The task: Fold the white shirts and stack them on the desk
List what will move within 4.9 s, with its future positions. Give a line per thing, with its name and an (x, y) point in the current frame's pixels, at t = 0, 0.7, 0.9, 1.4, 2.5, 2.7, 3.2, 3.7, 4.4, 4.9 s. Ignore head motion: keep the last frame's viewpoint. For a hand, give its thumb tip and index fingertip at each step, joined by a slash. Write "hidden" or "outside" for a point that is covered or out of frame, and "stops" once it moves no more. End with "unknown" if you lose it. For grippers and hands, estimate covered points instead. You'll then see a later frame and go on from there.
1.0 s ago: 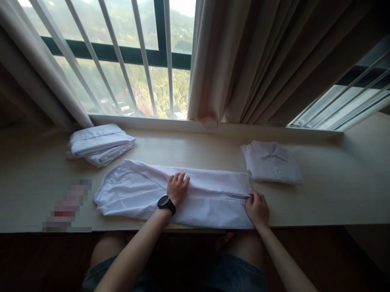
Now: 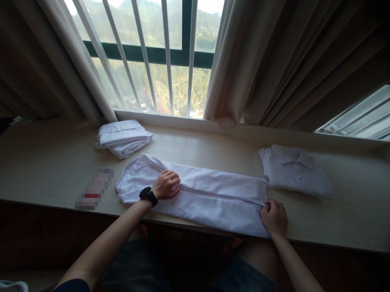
white collared shirt: (190, 195) (190, 195) (190, 194) (190, 200) (184, 199) (183, 199) (189, 198) (191, 197) stops
left hand: (179, 184)/(181, 183) (166, 170)/(167, 161) (180, 192)/(182, 181) (151, 209)/(147, 208) (133, 201)/(131, 204) (126, 199)/(125, 202) (151, 176)/(158, 170) (152, 172)/(155, 169) (162, 177)/(167, 172) (186, 199)/(188, 186)
right hand: (267, 207)/(266, 203) (261, 204)/(260, 200) (263, 204)/(261, 202) (176, 205)/(173, 196) (177, 193)/(179, 188) (179, 193)/(179, 184) (181, 194)/(182, 185) (182, 193)/(183, 184) (183, 192)/(183, 181) (200, 191)/(200, 180)

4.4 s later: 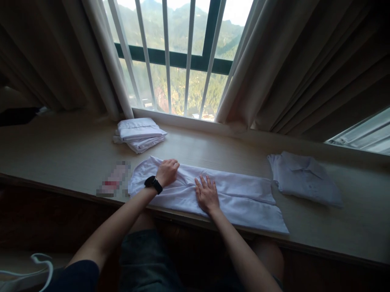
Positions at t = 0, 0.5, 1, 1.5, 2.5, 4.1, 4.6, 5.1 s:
white collared shirt: (201, 191) (202, 191) (198, 190) (195, 188) (199, 190) (175, 183) stops
left hand: (177, 172)/(181, 167) (199, 194)/(202, 182) stops
right hand: (196, 188)/(196, 178) (212, 188)/(212, 179) (286, 204)/(282, 202) (269, 195)/(273, 199) (274, 196)/(272, 202) (182, 176)/(182, 178) (181, 176)/(182, 177) (220, 178)/(220, 180)

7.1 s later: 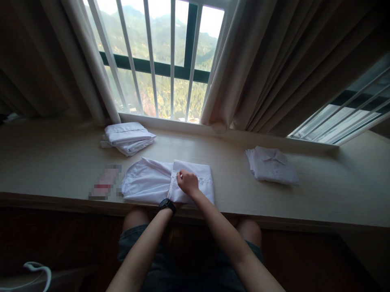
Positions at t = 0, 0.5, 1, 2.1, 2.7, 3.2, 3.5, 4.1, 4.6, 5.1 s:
white collared shirt: (169, 181) (172, 184) (171, 183) (172, 187) (173, 186) (173, 186) (173, 186) (174, 187) (181, 186) (201, 182)
right hand: (179, 174)/(180, 176) (195, 193)/(195, 182) (194, 192)/(194, 182) (171, 197)/(169, 186) (176, 188)/(174, 178) (177, 186)/(175, 176) (174, 188)/(175, 179) (170, 184)/(170, 174) (191, 194)/(191, 184) unknown

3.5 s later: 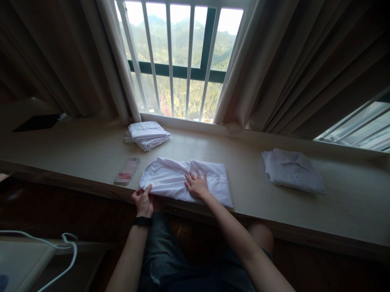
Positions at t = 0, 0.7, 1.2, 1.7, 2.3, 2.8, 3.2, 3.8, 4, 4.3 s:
white collared shirt: (184, 180) (185, 181) (191, 180) (210, 178) (210, 179) (213, 183) (211, 184) (218, 188) stops
left hand: (152, 185)/(142, 186) (156, 178)/(154, 174) (158, 170)/(158, 167) (234, 204)/(240, 191) (207, 195)/(210, 185) (200, 193)/(201, 182) (204, 200)/(203, 188) (212, 184)/(218, 177) (208, 182)/(212, 183) (207, 182)/(209, 183)
right hand: (185, 182)/(186, 174) (181, 178)/(182, 169) (200, 189)/(201, 180) unknown

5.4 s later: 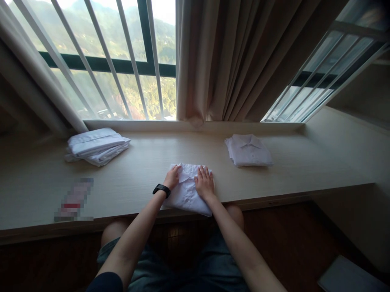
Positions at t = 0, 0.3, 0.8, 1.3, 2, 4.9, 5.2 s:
white collared shirt: (188, 188) (191, 188) (190, 188) (189, 188) (189, 186) (249, 146) (249, 148)
left hand: (177, 174)/(182, 166) (189, 179)/(190, 168) (185, 178)/(183, 168) (188, 181)/(186, 171) (192, 192)/(192, 180) (183, 196)/(187, 183) (183, 196)/(186, 183)
right hand: (197, 178)/(198, 169) (194, 180)/(197, 169) (195, 178)/(198, 169) (194, 179)/(199, 170) (192, 189)/(196, 178) (246, 144)/(242, 149) (264, 156)/(272, 155)

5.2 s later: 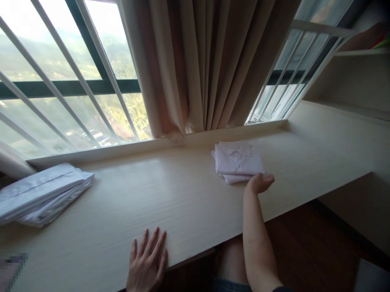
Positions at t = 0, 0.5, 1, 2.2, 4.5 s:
white shirt: (40, 188) (40, 188) (40, 188) (42, 192) (106, 283)
left hand: (163, 253)/(166, 232) (162, 254)/(166, 232) (161, 261)/(162, 239) (47, 190)/(45, 188) (69, 221)/(75, 155)
right hand: (257, 170)/(265, 167) (221, 162)/(226, 157) (201, 184)/(202, 176) (199, 183)/(200, 178) unknown

